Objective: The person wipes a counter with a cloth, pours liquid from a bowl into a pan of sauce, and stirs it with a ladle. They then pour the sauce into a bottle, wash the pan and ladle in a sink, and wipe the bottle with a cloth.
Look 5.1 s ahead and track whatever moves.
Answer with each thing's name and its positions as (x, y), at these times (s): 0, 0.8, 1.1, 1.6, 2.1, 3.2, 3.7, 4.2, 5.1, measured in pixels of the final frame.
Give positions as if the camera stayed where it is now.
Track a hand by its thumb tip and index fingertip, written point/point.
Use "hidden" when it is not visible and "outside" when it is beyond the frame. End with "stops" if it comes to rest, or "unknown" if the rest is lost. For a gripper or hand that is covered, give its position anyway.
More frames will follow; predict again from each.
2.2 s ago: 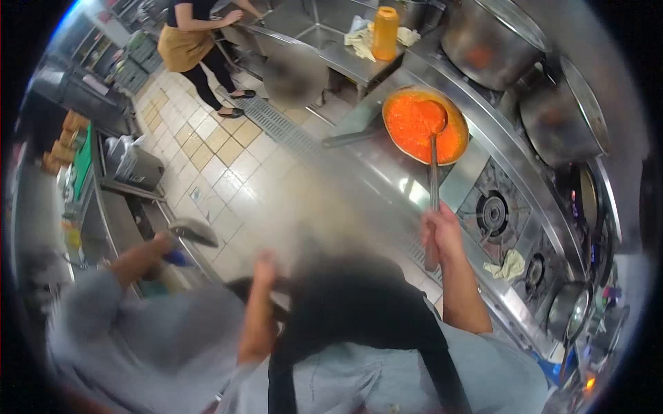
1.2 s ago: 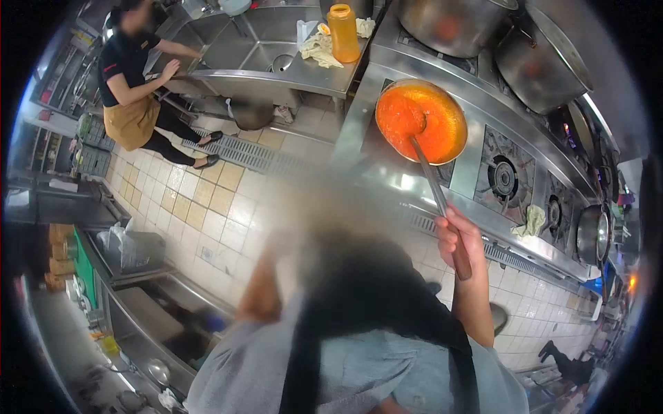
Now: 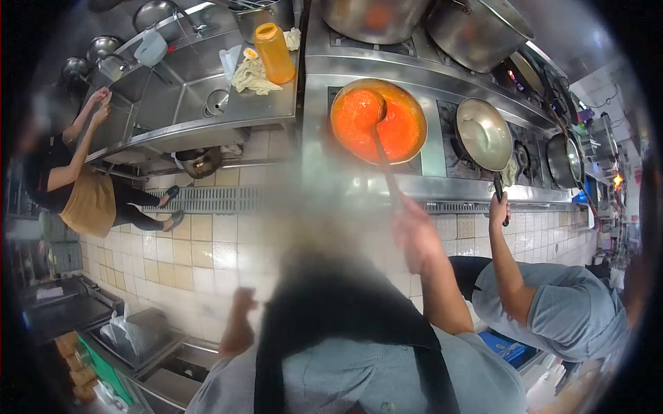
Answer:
long metal ladle: (385, 166) (410, 158) (393, 151) (382, 146) (357, 124) (345, 109) (382, 148) (383, 160) (385, 179)
steel funnel: (218, 101) (218, 101) (218, 101) (218, 101) (218, 101) (196, 10) (261, 18) stops
left hand: (253, 291)/(251, 287) (252, 278)/(250, 275) (218, 256)/(217, 254) (175, 123)/(177, 122) (207, 102)/(208, 98) (179, 33)/(180, 28) (243, 35)/(247, 26) (228, 57)/(225, 33) (350, 188)/(351, 193)
right hand: (400, 208)/(398, 193) (416, 228)/(424, 202) (398, 226)/(406, 201) (409, 165)/(420, 155) (344, 180)/(360, 173) (315, 162)/(327, 153) (394, 222)/(407, 214) (370, 214)/(383, 199) (398, 207)/(390, 201)

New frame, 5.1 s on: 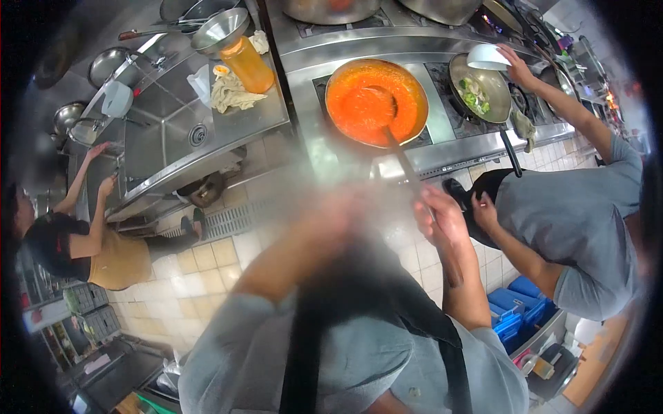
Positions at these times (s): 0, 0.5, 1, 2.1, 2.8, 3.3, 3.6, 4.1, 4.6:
long metal ladle: (404, 164) (444, 163) (444, 117) (199, 57) (206, 56) (212, 54) stops
sauce frying pan with black handle: (376, 103) (376, 102) (333, 28) (158, 24) (162, 23) (161, 22) (161, 20) (161, 17) (162, 15)
left hand: (368, 179)/(370, 184) (374, 182)/(367, 183) (317, 167)/(306, 175) (129, 114)/(130, 114) (130, 99)/(131, 104) (129, 100)/(132, 102) stops
right hand: (425, 189)/(415, 184) (445, 209)/(455, 185) (461, 188)/(466, 154) (208, 91)/(214, 71) (215, 90)/(220, 72) (222, 88)/(227, 72) stops

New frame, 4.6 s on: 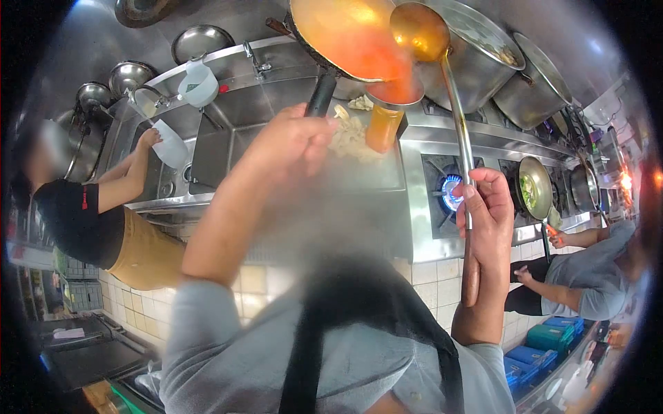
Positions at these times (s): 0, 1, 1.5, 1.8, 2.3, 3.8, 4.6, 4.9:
long metal ladle: (463, 145) (467, 147) (469, 140) (474, 139) (459, 161) (466, 162) (470, 145) (470, 136)
sauce frying pan with black handle: (350, 35) (361, 35) (361, 27) (362, 26) (340, 28) (346, 35) (359, 38) (364, 37)
left hand: (335, 120)/(329, 119) (341, 122)/(333, 119) (342, 111)/(334, 110) (340, 102)/(332, 107) (323, 96)/(314, 104) (333, 112)/(323, 115) (341, 120)/(330, 119) (339, 121)/(330, 117)
right hand: (469, 184)/(471, 174) (472, 188)/(474, 178) (472, 186)/(475, 178) (478, 189)/(480, 179) (463, 214)/(467, 206) (467, 214)/(471, 204) (471, 196)/(476, 186) (472, 190)/(477, 178)

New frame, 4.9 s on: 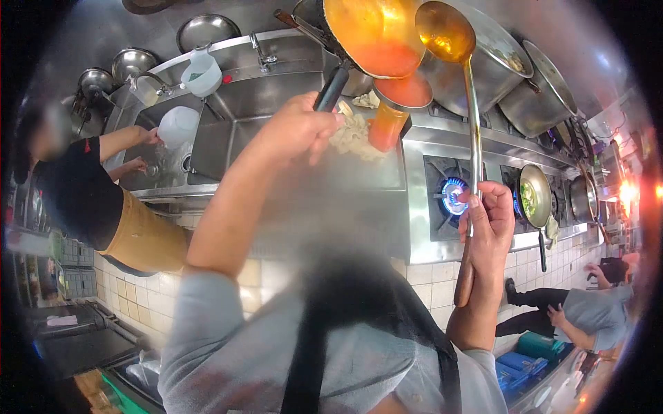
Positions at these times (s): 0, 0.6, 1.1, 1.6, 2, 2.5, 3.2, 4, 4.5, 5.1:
long metal ladle: (476, 141) (490, 72) (460, 76) (458, 109) (470, 111) (467, 150) (296, 149) (276, 117) (289, 137) (278, 130)
sauce frying pan with black handle: (374, 33) (387, 28) (392, 26) (398, 28) (411, 28) (379, 32) (238, 130) (269, 122) (274, 135) (270, 131)
left hand: (344, 117)/(335, 113) (336, 117)/(327, 112) (324, 114)/(320, 108) (325, 115)/(319, 107) (330, 120)/(327, 108) (317, 123)/(312, 115) (254, 201)/(252, 205) (258, 156)/(255, 159) (256, 182)/(253, 183) (270, 164)/(260, 163)
right hand: (474, 195)/(480, 183) (493, 135)/(506, 108) (476, 157)/(485, 122) (496, 173)/(500, 143) (491, 187)/(496, 165) (478, 227)/(487, 203) (339, 192)/(328, 181) (298, 159)/(301, 158) (400, 124)/(417, 116) (424, 106)/(442, 111)

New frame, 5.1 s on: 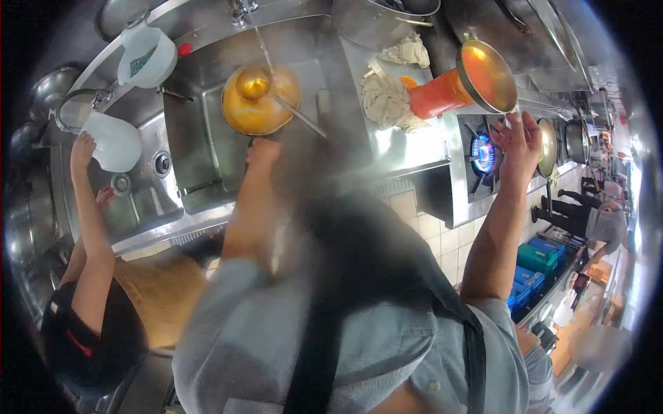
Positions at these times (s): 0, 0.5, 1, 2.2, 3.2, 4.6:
long metal ladle: (288, 106) (273, 112) (272, 111) (357, 193) (365, 180) (231, 159)
steel funnel: (486, 77) (487, 77) (487, 78) (495, 70) (518, 47) (286, 113)
left hand: (275, 142)/(258, 141) (134, 143)/(138, 133) (248, 130)/(248, 131) (353, 225)/(353, 216) (357, 215)/(361, 206) (255, 181)/(250, 185)
right hand: (515, 112)/(520, 111) (515, 100)/(521, 100) (513, 96)/(512, 96) (520, 90)/(516, 87) (549, 67)/(546, 65) (308, 110)/(314, 109)

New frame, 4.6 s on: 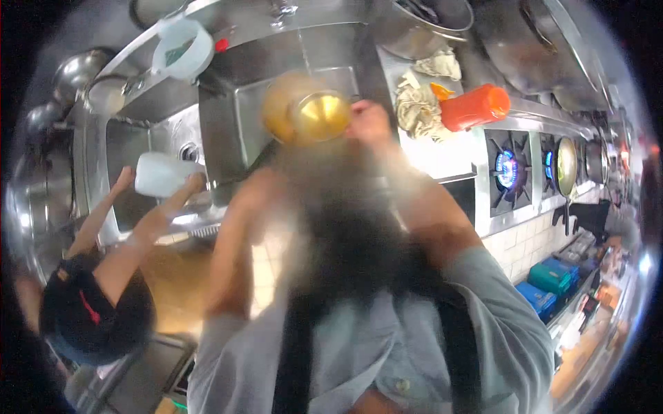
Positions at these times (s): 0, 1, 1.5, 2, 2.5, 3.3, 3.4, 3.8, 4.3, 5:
long metal ladle: (267, 155) (275, 139) stops
steel funnel: (320, 116) (307, 111) stops
white bottle cap: (411, 80) (411, 80) (417, 77) (493, 151) (532, 148) (497, 187) (486, 175) (470, 155) (460, 153) (460, 153)
left hand: (289, 179)/(283, 182) (381, 100)/(368, 73) (422, 89)/(418, 58) (494, 175)/(494, 117) (479, 131)/(469, 80) (485, 120)/(479, 82) (475, 120)/(466, 79) (409, 130)/(413, 113) (410, 131)/(414, 105) (405, 130)/(408, 99)
right hand: (345, 114)/(350, 114) (472, 181)/(475, 176) (480, 205)/(488, 196) (510, 160)/(494, 132) (544, 161)/(535, 138) (504, 190)/(500, 180) (489, 178)/(486, 170) (463, 159)/(466, 150) (483, 122)/(521, 110) (479, 108)/(509, 98)

